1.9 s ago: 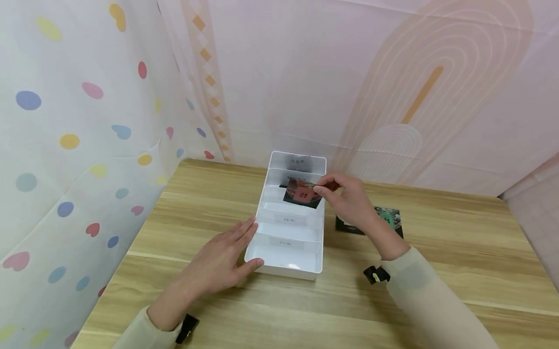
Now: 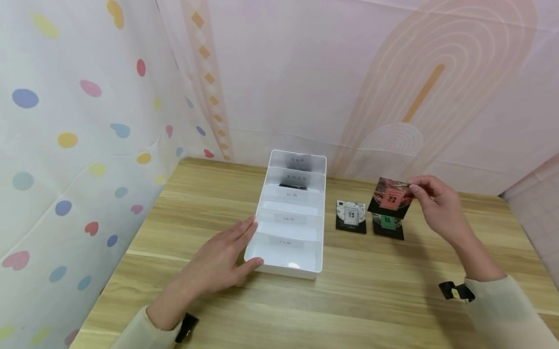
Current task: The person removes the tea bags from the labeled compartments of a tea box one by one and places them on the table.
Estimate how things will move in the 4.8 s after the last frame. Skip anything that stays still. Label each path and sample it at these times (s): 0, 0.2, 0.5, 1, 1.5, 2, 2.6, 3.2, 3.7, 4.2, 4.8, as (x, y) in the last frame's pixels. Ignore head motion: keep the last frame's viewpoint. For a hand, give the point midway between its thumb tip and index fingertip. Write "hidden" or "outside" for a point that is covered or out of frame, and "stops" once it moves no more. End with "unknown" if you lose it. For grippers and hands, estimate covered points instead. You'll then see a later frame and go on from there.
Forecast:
red and black tea bag: (391, 198) (402, 201) (413, 206) (425, 211) (431, 218) (428, 224) (425, 226) (424, 227) (423, 229) (423, 229) (422, 234)
right hand: (395, 187) (404, 190) (416, 194) (427, 198) (430, 203) (423, 209) (420, 211) (416, 214) (415, 214) (416, 211) (417, 201)

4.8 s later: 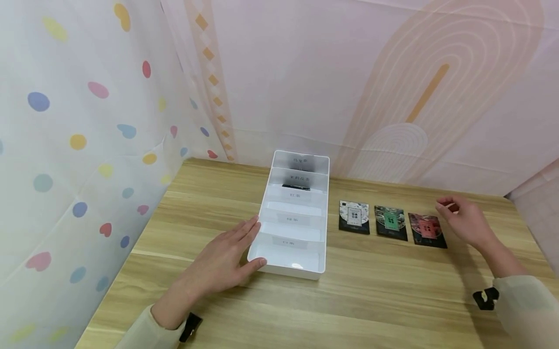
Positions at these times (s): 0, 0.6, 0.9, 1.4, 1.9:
right hand: (421, 202) (407, 198) (398, 196) (377, 199) unknown

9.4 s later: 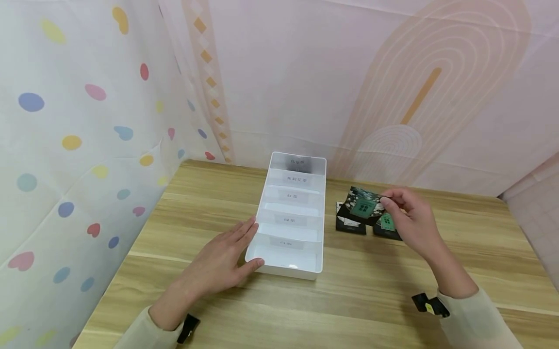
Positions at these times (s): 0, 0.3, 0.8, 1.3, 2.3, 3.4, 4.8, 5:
teal and black floral tea bag: (362, 207) (363, 217) (361, 233) (357, 245) (353, 259) stops
right hand: (367, 200) (367, 209) (361, 223) (354, 232) (347, 243) (348, 243) (352, 222) (350, 218)

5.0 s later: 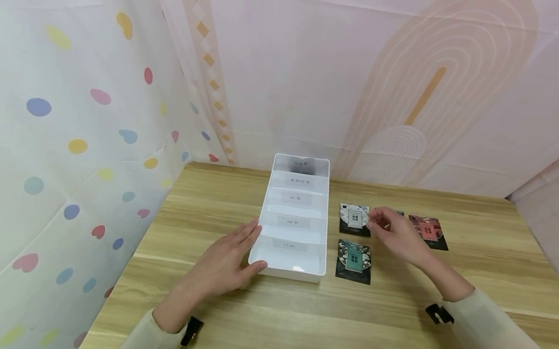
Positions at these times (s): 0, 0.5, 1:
right hand: (354, 219) (344, 208) unknown

